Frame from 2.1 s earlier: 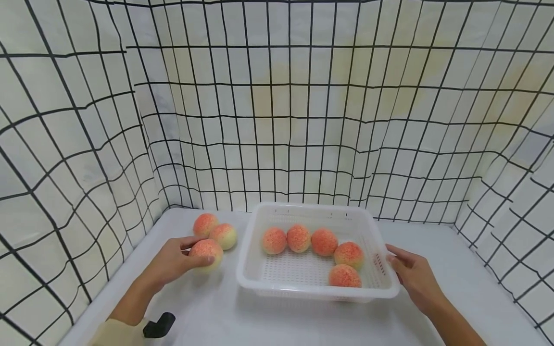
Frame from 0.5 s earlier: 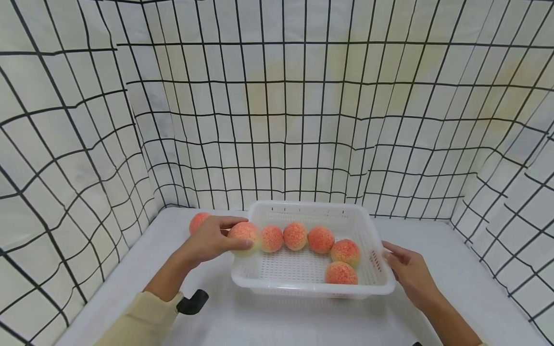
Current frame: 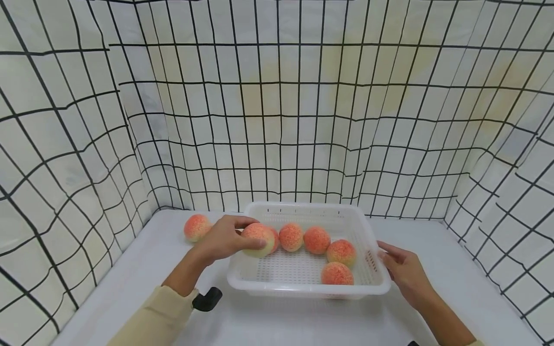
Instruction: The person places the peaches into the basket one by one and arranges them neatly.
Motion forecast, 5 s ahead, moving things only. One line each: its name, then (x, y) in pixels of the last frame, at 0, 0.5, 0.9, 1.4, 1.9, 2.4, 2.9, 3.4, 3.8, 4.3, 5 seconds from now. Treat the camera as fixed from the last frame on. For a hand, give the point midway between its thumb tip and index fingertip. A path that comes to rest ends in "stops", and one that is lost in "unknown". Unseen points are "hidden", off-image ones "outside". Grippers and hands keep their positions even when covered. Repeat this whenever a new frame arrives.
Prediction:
red and yellow peach: (257, 240) (274, 238) (279, 237) (295, 236) (306, 242) (312, 253) (311, 259) stops
left hand: (254, 234) (271, 233) (277, 232) (291, 233) (300, 237) (307, 249) (308, 253) (304, 255) (299, 240) (236, 204) (188, 214)

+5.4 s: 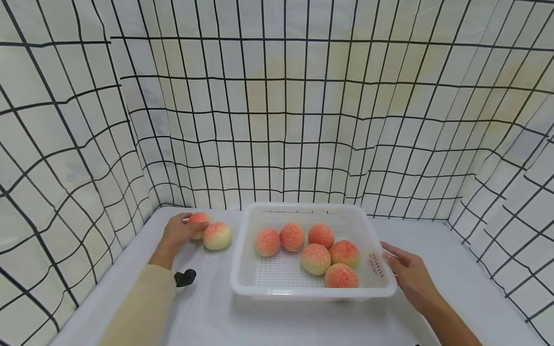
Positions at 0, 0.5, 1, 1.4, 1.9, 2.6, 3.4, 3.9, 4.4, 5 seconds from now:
red and yellow peach: (199, 226) (195, 224) (190, 219) (190, 216) (193, 213) (207, 216) (234, 225) (252, 238) (272, 250) (292, 266)
left hand: (189, 219) (185, 216) (179, 212) (178, 206) (182, 204) (199, 207) (227, 218) (245, 230) (266, 244) (287, 261)

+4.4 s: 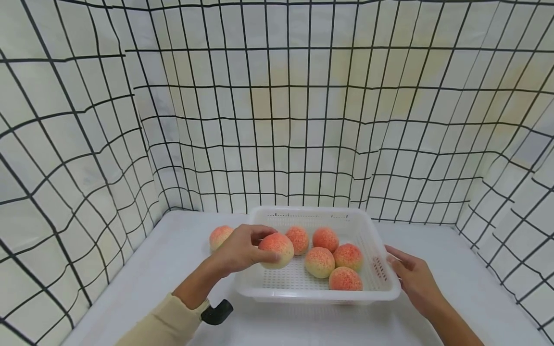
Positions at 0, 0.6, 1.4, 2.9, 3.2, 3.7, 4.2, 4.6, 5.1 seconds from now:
red and yellow peach: (276, 251) (296, 267) (303, 278) stops
left hand: (270, 245) (292, 263) (298, 274) (281, 251) (261, 232) (229, 223) (214, 225) (214, 229) (213, 230)

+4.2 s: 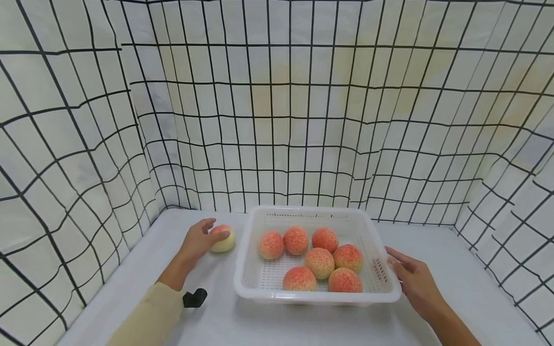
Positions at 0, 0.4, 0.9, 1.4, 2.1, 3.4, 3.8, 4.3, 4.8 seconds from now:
red and yellow peach: (222, 238) (222, 239) (221, 238) (221, 231) (243, 232) (277, 255) (279, 256) (278, 261) (279, 262)
left hand: (212, 225) (212, 229) (211, 229) (214, 222) (236, 223) (272, 250) (274, 252) (273, 258) (275, 260)

